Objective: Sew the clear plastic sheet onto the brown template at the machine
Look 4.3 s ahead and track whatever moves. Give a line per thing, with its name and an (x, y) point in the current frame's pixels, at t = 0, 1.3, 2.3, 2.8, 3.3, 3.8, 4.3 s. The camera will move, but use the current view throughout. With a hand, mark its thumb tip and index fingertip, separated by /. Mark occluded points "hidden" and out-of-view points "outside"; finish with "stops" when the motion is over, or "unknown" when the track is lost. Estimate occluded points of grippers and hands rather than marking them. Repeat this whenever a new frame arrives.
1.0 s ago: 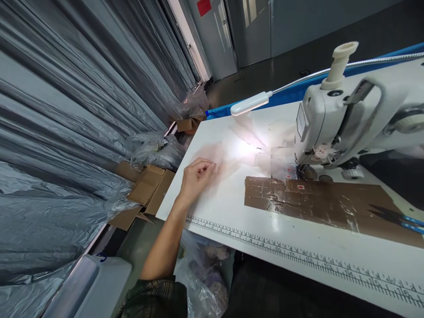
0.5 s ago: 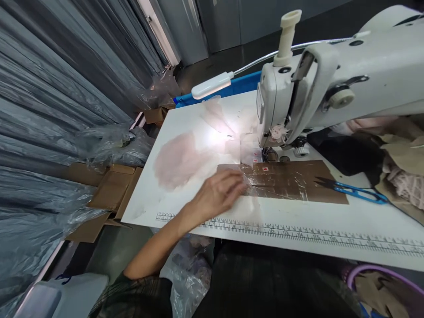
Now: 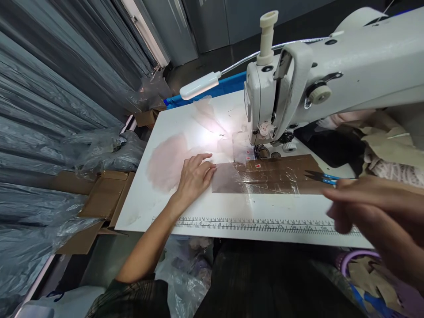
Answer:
sheer pale pink fabric piece: (227, 178) (248, 175) (245, 180) (245, 180) (242, 179) (237, 174) (250, 176)
left hand: (213, 168)/(214, 170) (240, 133)/(240, 136) (252, 169)/(253, 168) (250, 168)/(247, 172) (243, 161)/(240, 162) (250, 156)/(248, 153) (246, 203)/(249, 191)
right hand: (344, 216)/(320, 196) (274, 164)/(271, 162) (271, 162)/(273, 157) (254, 176)/(255, 179) (254, 175)/(257, 178) (252, 189)/(251, 175) (260, 182)/(249, 164)

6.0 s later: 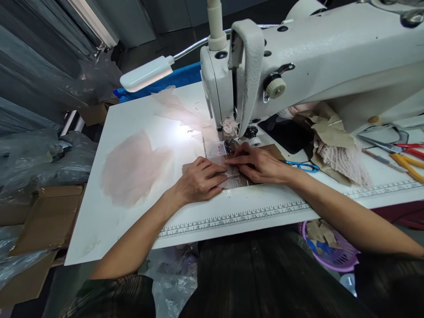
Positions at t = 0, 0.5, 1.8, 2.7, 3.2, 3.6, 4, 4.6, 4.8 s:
left hand: (224, 185)/(226, 180) (223, 183)/(224, 181) (223, 187)/(224, 182) (223, 187)/(225, 182) (224, 173)/(221, 168) (223, 174)/(219, 167) (225, 177)/(220, 163) (226, 167)/(225, 156) (225, 164)/(225, 152)
right hand: (242, 168)/(225, 165) (239, 167)/(224, 164) (239, 170)/(226, 169) (242, 177)/(227, 176) (241, 177)/(227, 176) (241, 177)/(227, 175) (241, 176)/(227, 175) (242, 171)/(228, 167) (241, 170)/(228, 165)

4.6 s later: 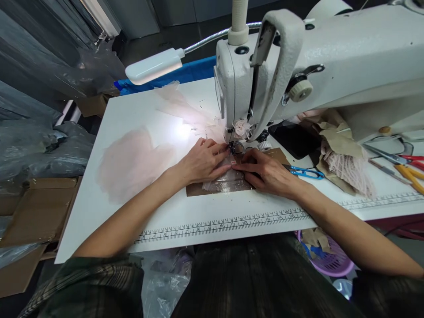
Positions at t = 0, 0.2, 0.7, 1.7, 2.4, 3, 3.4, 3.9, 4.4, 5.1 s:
sheer pale pink fabric piece: (227, 172) (226, 172) (225, 172) (225, 171) (230, 172) (230, 173) (230, 167) (227, 162) (226, 162) (224, 159)
left hand: (229, 169)/(229, 157) (228, 166)/(229, 153) (227, 167)/(228, 152) (224, 162)/(224, 150) (227, 182)/(227, 183) (227, 191)/(230, 185) (226, 191)/(226, 185) (226, 189)/(229, 176) (228, 185)/(230, 168) (227, 176)/(229, 158)
right hand: (245, 174)/(231, 169) (244, 173)/(231, 167) (244, 172)/(231, 165) (245, 172)/(231, 165) (246, 169)/(232, 166) (246, 169)/(232, 165) (245, 170)/(232, 164) (242, 167)/(234, 157) stops

